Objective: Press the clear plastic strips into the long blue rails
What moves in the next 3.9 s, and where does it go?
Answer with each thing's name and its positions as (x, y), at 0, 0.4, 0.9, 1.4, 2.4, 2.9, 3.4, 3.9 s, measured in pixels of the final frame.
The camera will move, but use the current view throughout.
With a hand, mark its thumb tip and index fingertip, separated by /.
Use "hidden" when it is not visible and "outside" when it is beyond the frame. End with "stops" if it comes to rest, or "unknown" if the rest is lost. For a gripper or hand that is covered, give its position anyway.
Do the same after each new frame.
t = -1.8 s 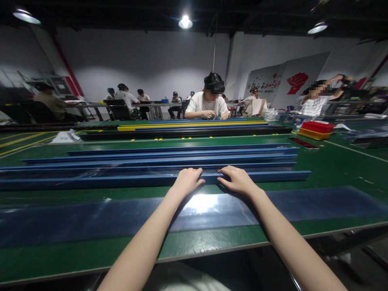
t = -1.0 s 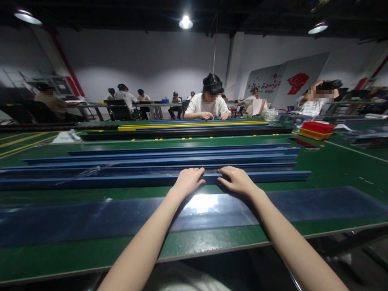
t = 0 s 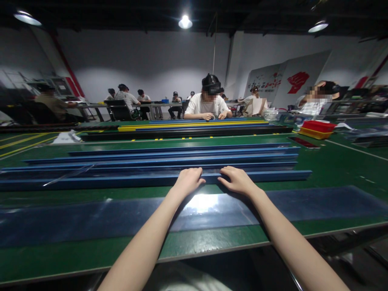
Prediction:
long blue rail: (149, 179) (149, 180) (149, 179) (150, 180) (158, 179) (158, 179) (157, 178) (167, 178)
narrow clear plastic strip: (167, 174) (167, 174) (167, 174) (167, 174) (174, 174) (174, 174) (173, 173) (178, 173)
right hand: (219, 178)/(220, 177) (220, 178)/(219, 177) (220, 179)/(216, 174) (219, 179)/(217, 176) (231, 175)/(234, 178) (222, 178)/(225, 177) (219, 178)/(223, 178) (229, 177)/(233, 177)

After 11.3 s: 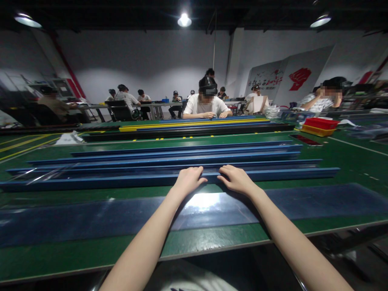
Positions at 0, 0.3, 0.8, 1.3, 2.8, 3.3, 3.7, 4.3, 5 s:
long blue rail: (170, 179) (170, 178) (170, 179) (172, 179) (187, 177) (197, 176) stops
narrow clear plastic strip: (179, 174) (179, 173) (179, 173) (181, 173) (196, 171) (207, 170) stops
right hand: (219, 177)/(220, 177) (219, 176)/(222, 175) (217, 177)/(220, 178) (219, 176)/(223, 178) (217, 176)/(222, 177) (226, 176)/(232, 177) (227, 176)/(230, 178) (216, 177)/(221, 177) (215, 176)/(223, 177)

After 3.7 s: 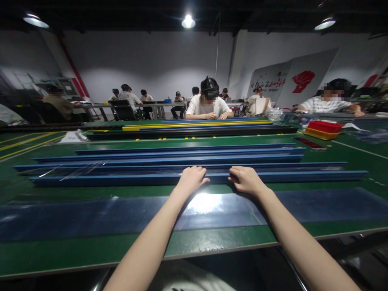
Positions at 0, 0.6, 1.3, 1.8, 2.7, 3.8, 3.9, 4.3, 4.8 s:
long blue rail: (199, 177) (199, 177) (199, 177) (209, 176) stops
narrow clear plastic strip: (209, 172) (209, 172) (209, 172) (218, 171) stops
right hand: (230, 177)/(233, 179) (219, 178)/(224, 178) (218, 177)/(226, 178) (227, 177)/(235, 179) (226, 179)/(227, 178) (226, 178)/(224, 173) stops

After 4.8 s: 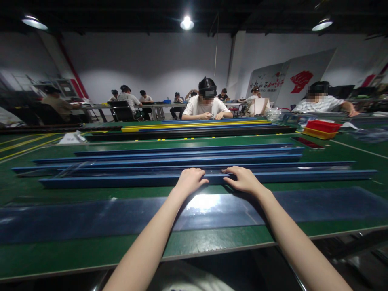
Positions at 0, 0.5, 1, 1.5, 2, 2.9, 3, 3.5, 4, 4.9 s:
long blue rail: (209, 178) (208, 178) (208, 178) (208, 178) (209, 178) (220, 177) stops
narrow clear plastic strip: (216, 173) (215, 173) (216, 173) (216, 173) (217, 173) (227, 172) stops
right hand: (225, 178)/(222, 173) (225, 178)/(222, 173) (225, 178)/(223, 175) (225, 178)/(225, 178) (220, 178)/(223, 179) (231, 176)/(235, 179) (231, 176)/(235, 179) (230, 176)/(233, 178) (230, 176)/(232, 178) (219, 178)/(223, 179)

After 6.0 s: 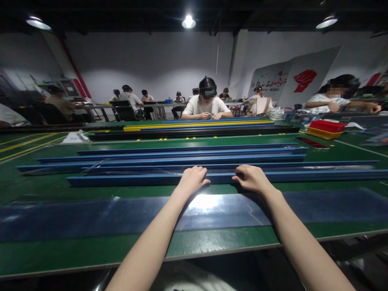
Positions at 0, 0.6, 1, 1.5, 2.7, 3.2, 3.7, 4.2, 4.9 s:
right hand: (234, 176)/(238, 179) (232, 178)/(234, 177) (229, 179)/(227, 174) (229, 179)/(225, 172) (229, 179)/(227, 172) (228, 178)/(227, 176) (228, 177)/(231, 178) stops

